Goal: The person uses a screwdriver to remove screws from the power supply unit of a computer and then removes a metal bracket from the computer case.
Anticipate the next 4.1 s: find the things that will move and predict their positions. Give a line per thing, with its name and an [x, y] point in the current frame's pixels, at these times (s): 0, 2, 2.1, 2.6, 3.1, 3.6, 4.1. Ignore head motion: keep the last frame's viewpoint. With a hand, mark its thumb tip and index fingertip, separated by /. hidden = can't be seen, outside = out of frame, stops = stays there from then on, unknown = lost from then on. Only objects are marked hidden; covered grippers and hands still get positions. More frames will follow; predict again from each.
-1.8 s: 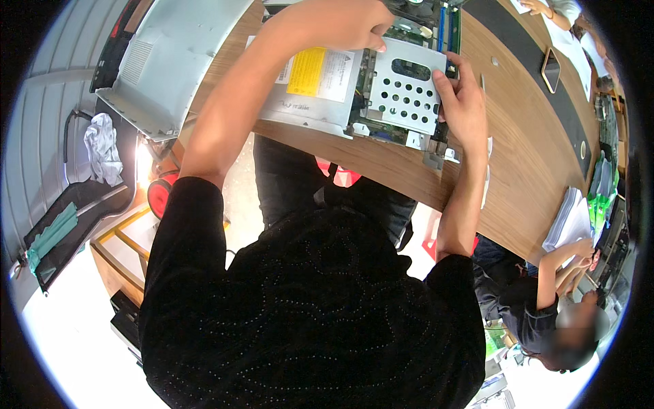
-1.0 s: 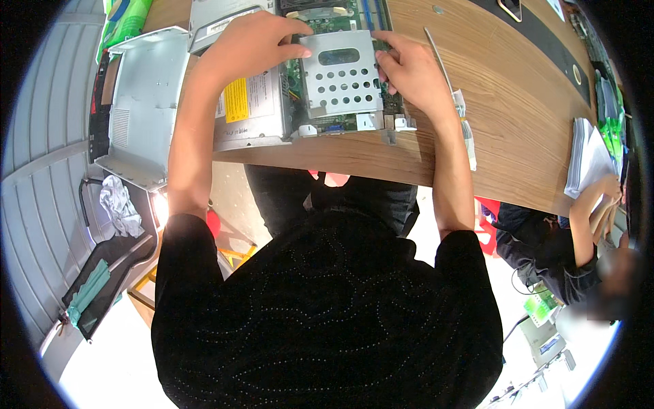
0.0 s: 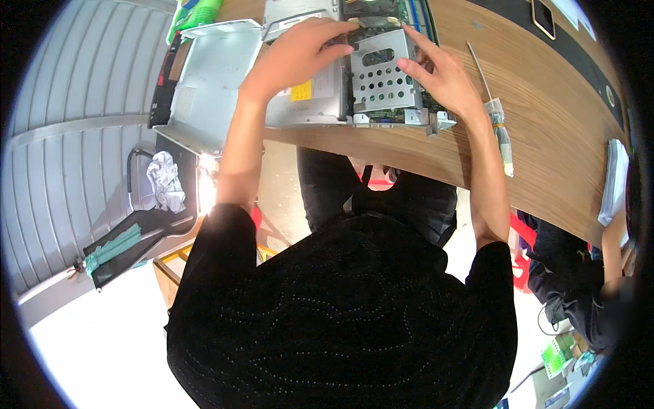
perforated metal drive bracket: [382, 72] [278, 135] [287, 128] [325, 130] [314, 115] [313, 120] [328, 181]
left hand: [344, 48]/[351, 29] [294, 149]/[278, 137] [297, 140]/[277, 127] [312, 145]/[299, 139] [292, 138]/[284, 138] [292, 144]/[285, 143] [318, 181]/[303, 172]
right hand: [398, 66]/[405, 31] [275, 127]/[256, 106] [278, 128]/[258, 107] [351, 150]/[334, 98] [377, 122]/[383, 101] [372, 121]/[376, 104] [337, 206]/[338, 161]

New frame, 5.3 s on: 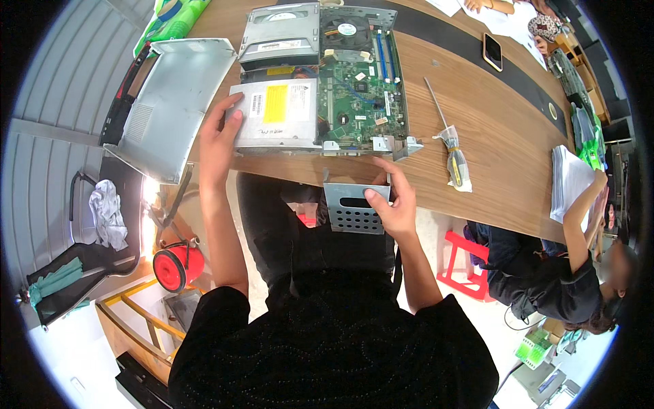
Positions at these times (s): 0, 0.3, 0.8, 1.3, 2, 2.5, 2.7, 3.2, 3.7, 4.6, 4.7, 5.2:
perforated metal drive bracket: [358, 207] [358, 204] [358, 203] [358, 204] [367, 119] [365, 134] [378, 108] [371, 113] [373, 111] [371, 102] [368, 104] [364, 104]
left hand: [241, 112]/[241, 97] [239, 112]/[241, 98] [239, 110]/[242, 96] [239, 111]/[239, 96] [280, 126]/[278, 107] [319, 117]/[323, 83] [315, 78]/[333, 65] [335, 127]/[331, 106] [335, 133]/[325, 125] [328, 118]/[323, 91] [327, 119]/[322, 91] [328, 118]/[328, 88]
right hand: [365, 193]/[375, 162] [367, 186]/[380, 154] [367, 185]/[376, 156] [370, 184]/[379, 156] [412, 94]/[406, 56] [398, 117]/[393, 80] [415, 70]/[408, 25] [336, 81]/[328, 61] [417, 110]/[410, 79] [413, 99]/[401, 98] [407, 100]/[395, 101] [399, 97]/[388, 97]

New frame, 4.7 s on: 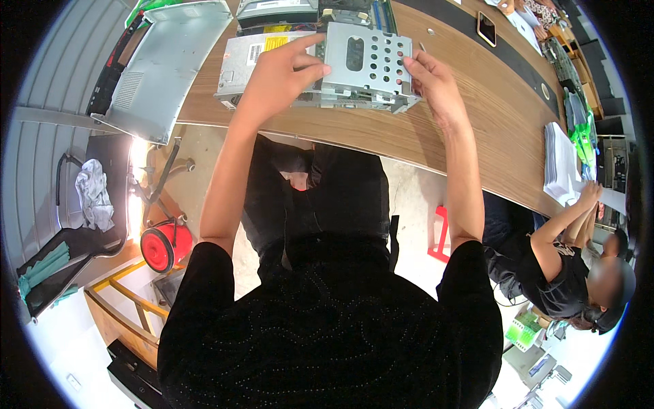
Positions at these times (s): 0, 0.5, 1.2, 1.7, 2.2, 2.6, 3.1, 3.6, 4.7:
perforated metal drive bracket: [368, 59] [363, 60] [367, 63] [360, 63] [361, 64] [360, 64] [369, 53] [371, 47] [365, 53]
left hand: [328, 70]/[322, 45] [327, 71]/[328, 42] [329, 60]/[337, 33] [314, 45]/[325, 23] [326, 55]/[337, 31] [323, 58]/[333, 33] [322, 54]/[331, 32] [325, 54]/[330, 26] [323, 55]/[327, 24]
right hand: [406, 58]/[394, 60] [398, 57]/[386, 58] [404, 57]/[391, 56] [394, 58]/[383, 55] [396, 62]/[384, 60] [396, 61]/[384, 59] [411, 53]/[399, 57] [411, 45]/[400, 49] [401, 52]/[385, 52]

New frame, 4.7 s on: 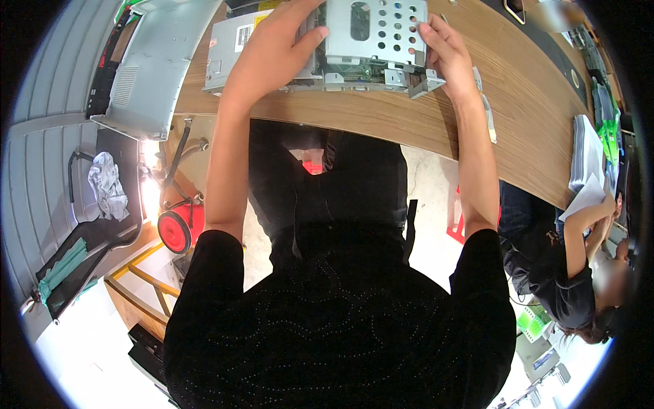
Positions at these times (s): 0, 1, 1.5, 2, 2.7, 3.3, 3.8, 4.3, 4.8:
perforated metal drive bracket: [375, 27] [410, 41] [419, 9] [378, 33] [364, 56] [368, 50] [366, 55] [368, 55] [370, 62]
left hand: [323, 32]/outside [322, 47]/[335, 16] outside [397, 2]/[395, 5] [381, 21]/[370, 30] [391, 19]/[397, 16] [387, 31]/[390, 26] [385, 32]/[398, 25] [382, 25]/[385, 15]
right hand: [417, 25]/[400, 25] [445, 68]/[447, 63] [405, 63]/[412, 36] [471, 31]/[462, 20] [404, 60]/[401, 54] [422, 37]/[414, 34] [414, 46]/[409, 50] [416, 50]/[410, 56] [416, 33]/[416, 44]

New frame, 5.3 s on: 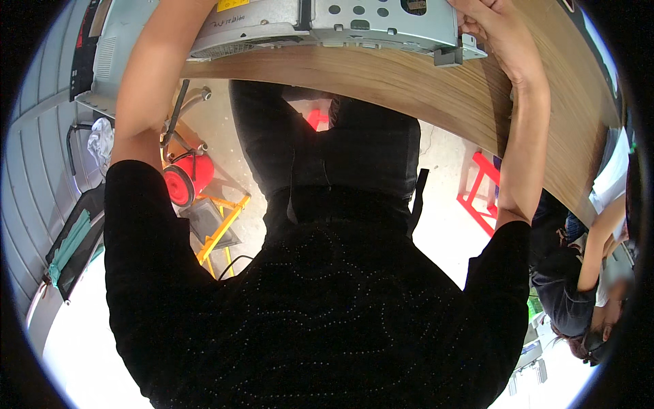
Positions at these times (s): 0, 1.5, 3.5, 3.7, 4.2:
perforated metal drive bracket: [383, 12] outside outside stops
right hand: outside/[452, 10] outside outside outside outside

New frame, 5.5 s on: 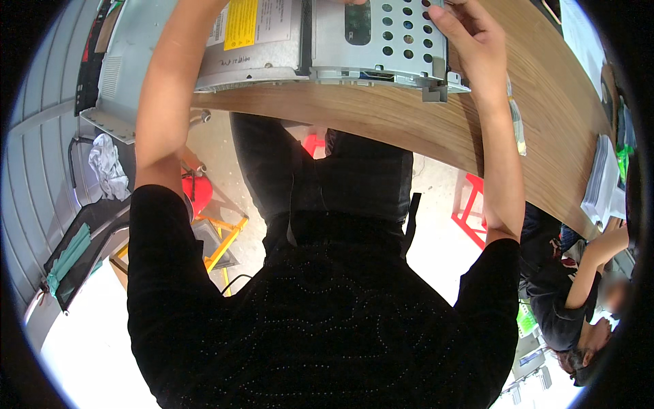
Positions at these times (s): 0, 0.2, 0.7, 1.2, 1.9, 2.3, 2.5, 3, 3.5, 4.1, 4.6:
perforated metal drive bracket: [379, 29] [379, 29] [379, 25] [383, 31] [381, 22] [387, 18] [385, 18] [391, 5] outside [416, 6] [424, 25]
left hand: outside outside outside [340, 75]/outside outside [318, 7]/outside [325, 11]/outside outside outside [360, 38]/outside [377, 59]/[373, 16]
right hand: [435, 9]/outside [433, 11]/outside [424, 15]/outside [427, 7]/outside [422, 4]/outside outside outside outside [479, 21]/outside outside outside

